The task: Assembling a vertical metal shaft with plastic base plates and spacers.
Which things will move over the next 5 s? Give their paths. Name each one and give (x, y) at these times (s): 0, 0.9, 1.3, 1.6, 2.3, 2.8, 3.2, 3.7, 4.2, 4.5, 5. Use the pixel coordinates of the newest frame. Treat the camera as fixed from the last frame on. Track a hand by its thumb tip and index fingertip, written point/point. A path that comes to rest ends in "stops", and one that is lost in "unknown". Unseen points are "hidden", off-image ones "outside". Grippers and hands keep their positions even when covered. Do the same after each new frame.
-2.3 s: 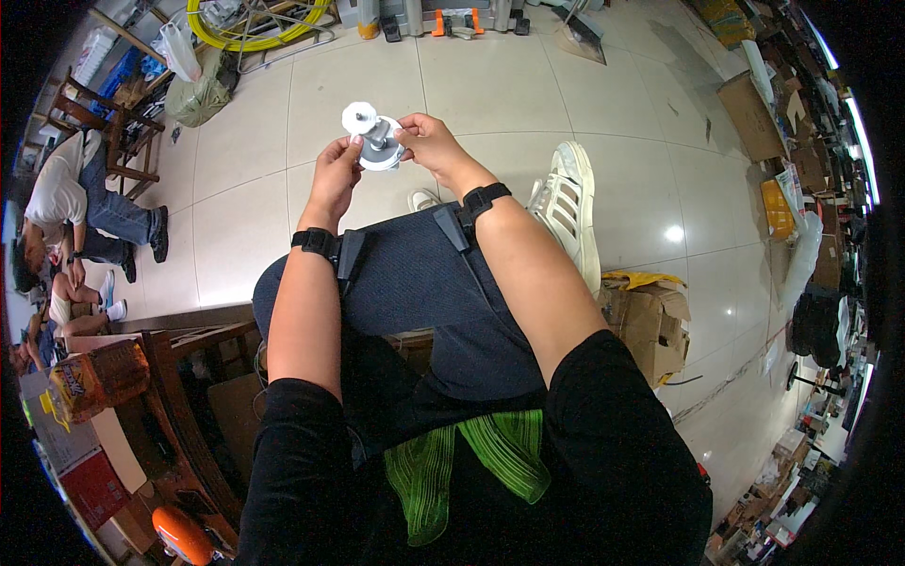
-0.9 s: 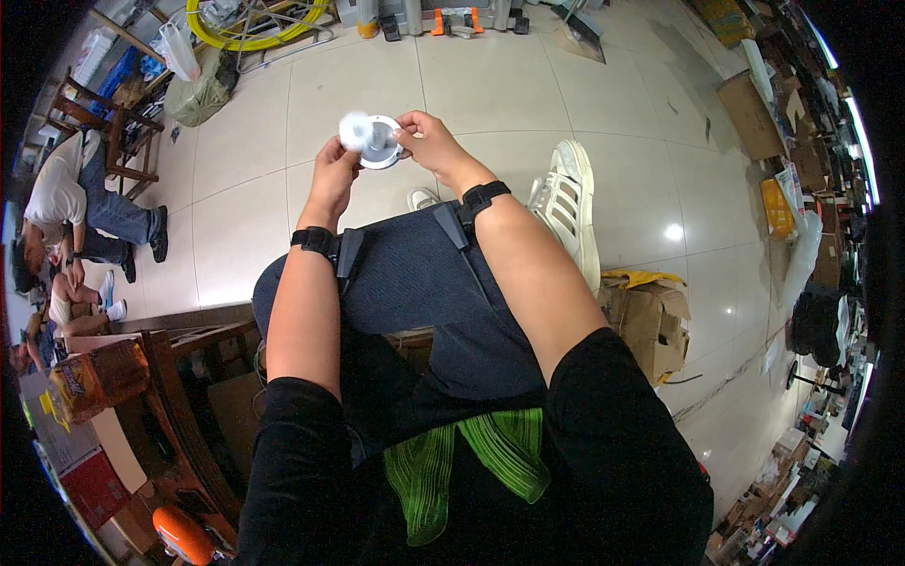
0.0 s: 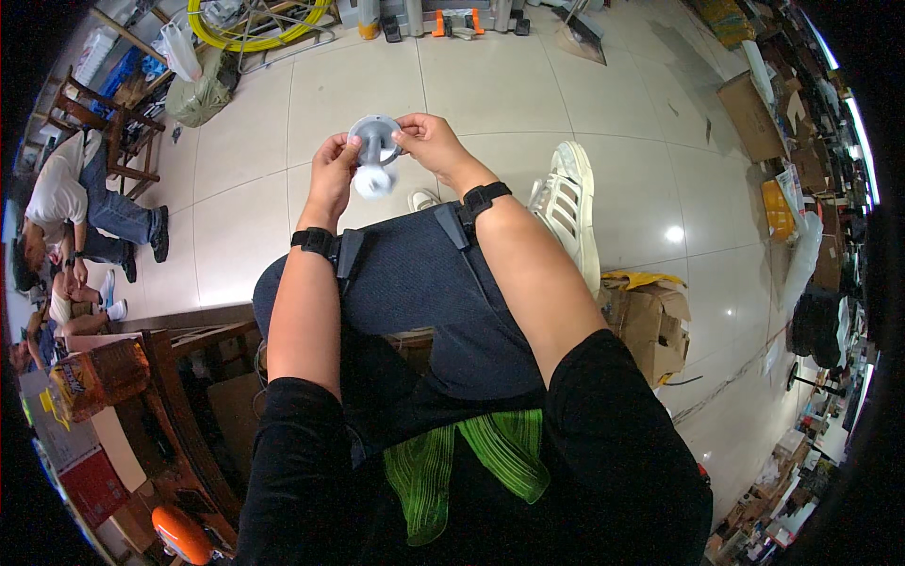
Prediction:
white metal shaft assembly with round base plates: (375, 141) (362, 141) (395, 140) (392, 137) (393, 138) (394, 140) (395, 140) (406, 139) (387, 140) (379, 144) (375, 143)
left hand: (358, 137)/(359, 138) (343, 135)/(347, 140) (367, 136)/(370, 128) (370, 134)/(371, 127) (371, 135)/(377, 131) (371, 136)/(373, 125) (372, 136)/(378, 133) (381, 137)/(387, 135) (361, 137)/(368, 133) (355, 140)/(361, 144) (352, 139)/(360, 144)
right hand: (393, 135)/(392, 129) (385, 143)/(379, 134) (416, 138)/(413, 134) (416, 129)/(409, 133) (412, 136)/(404, 127) (411, 138)/(407, 129) (409, 134)/(407, 129) (425, 143)/(418, 132) (401, 134)/(402, 129) (396, 137)/(397, 134) (392, 140)/(394, 130)

